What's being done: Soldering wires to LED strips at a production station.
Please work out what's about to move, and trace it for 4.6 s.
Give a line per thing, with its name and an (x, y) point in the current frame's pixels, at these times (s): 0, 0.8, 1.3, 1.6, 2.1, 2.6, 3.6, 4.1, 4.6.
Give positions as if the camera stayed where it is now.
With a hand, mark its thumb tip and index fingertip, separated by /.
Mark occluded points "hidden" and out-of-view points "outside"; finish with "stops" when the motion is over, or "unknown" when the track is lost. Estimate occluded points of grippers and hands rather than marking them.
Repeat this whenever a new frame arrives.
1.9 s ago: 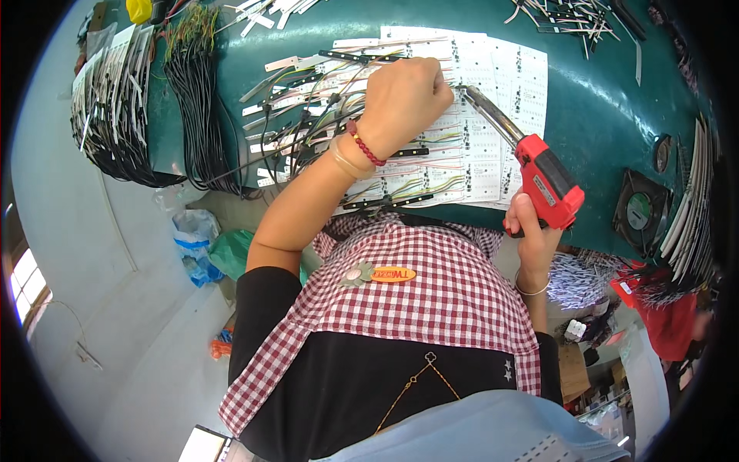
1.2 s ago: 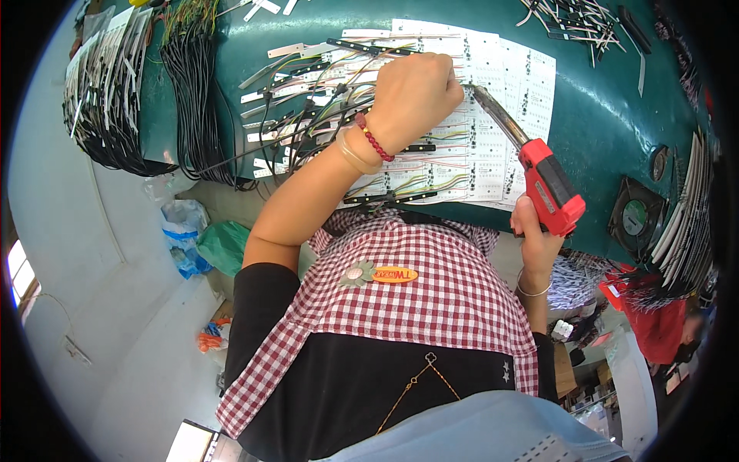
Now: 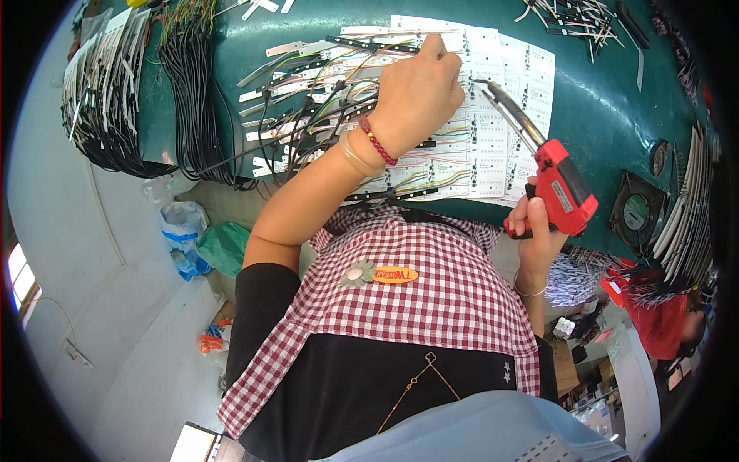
red soldering gun: (558, 185) (550, 183) (553, 182) (579, 185) (595, 185) (599, 180) (592, 174) (561, 127) (557, 129)
black cable with colored leads: hidden hidden hidden hidden hidden (182, 76) (279, 128) (289, 119) (290, 119)
black cable with colored leads: (291, 135) (294, 135) (291, 134) (271, 143) hidden hidden hidden hidden hidden
left hand: (451, 81)/(445, 80) (454, 83)/(448, 84) (452, 83)/(444, 83) (439, 76)/(428, 67) (173, 75)/(166, 90) (169, 79)/(170, 89) (439, 31)/(432, 34) (441, 38)/(428, 40) (440, 40)/(429, 42)
right hand: (534, 196)/(529, 185) (527, 196)/(524, 189) (529, 196)/(526, 183) (556, 197)/(551, 182) (575, 193)/(567, 179) (579, 192)/(573, 177) (569, 185)/(564, 170) (538, 144)/(536, 135) (529, 148)/(530, 149)

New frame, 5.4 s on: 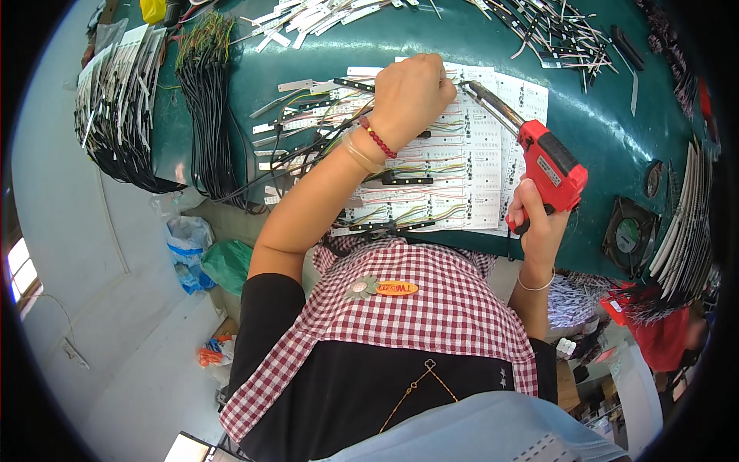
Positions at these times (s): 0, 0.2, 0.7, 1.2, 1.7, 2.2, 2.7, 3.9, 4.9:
red soldering gun: (550, 164) (552, 165) (557, 169) (556, 160) (550, 158) (552, 156) (560, 160) (546, 160) (565, 165)
right hand: (526, 182)/(524, 177) (527, 182)/(523, 188) (530, 187)/(529, 173) (533, 178)/(533, 161) (527, 175)/(526, 164) (528, 174)/(525, 170) (535, 178)/(533, 162) (519, 178)/(522, 176) (539, 180)/(537, 165)

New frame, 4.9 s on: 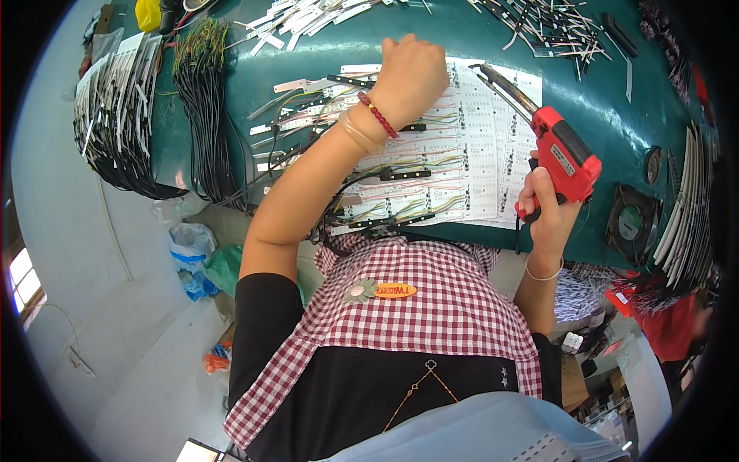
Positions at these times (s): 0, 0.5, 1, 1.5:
red soldering gun: (563, 152) (602, 183) (616, 197) (620, 193)
white circuit panel with wired LED strips: (440, 139) (440, 139) (417, 129) (303, 90)
left hand: (435, 70)/(431, 73) (441, 126)/(421, 61) (424, 196)/(445, 162) (298, 169)/(301, 152)
right hand: (538, 168)/(535, 154) (580, 189)/(575, 173) (598, 199)/(593, 181) (603, 195)/(596, 176)

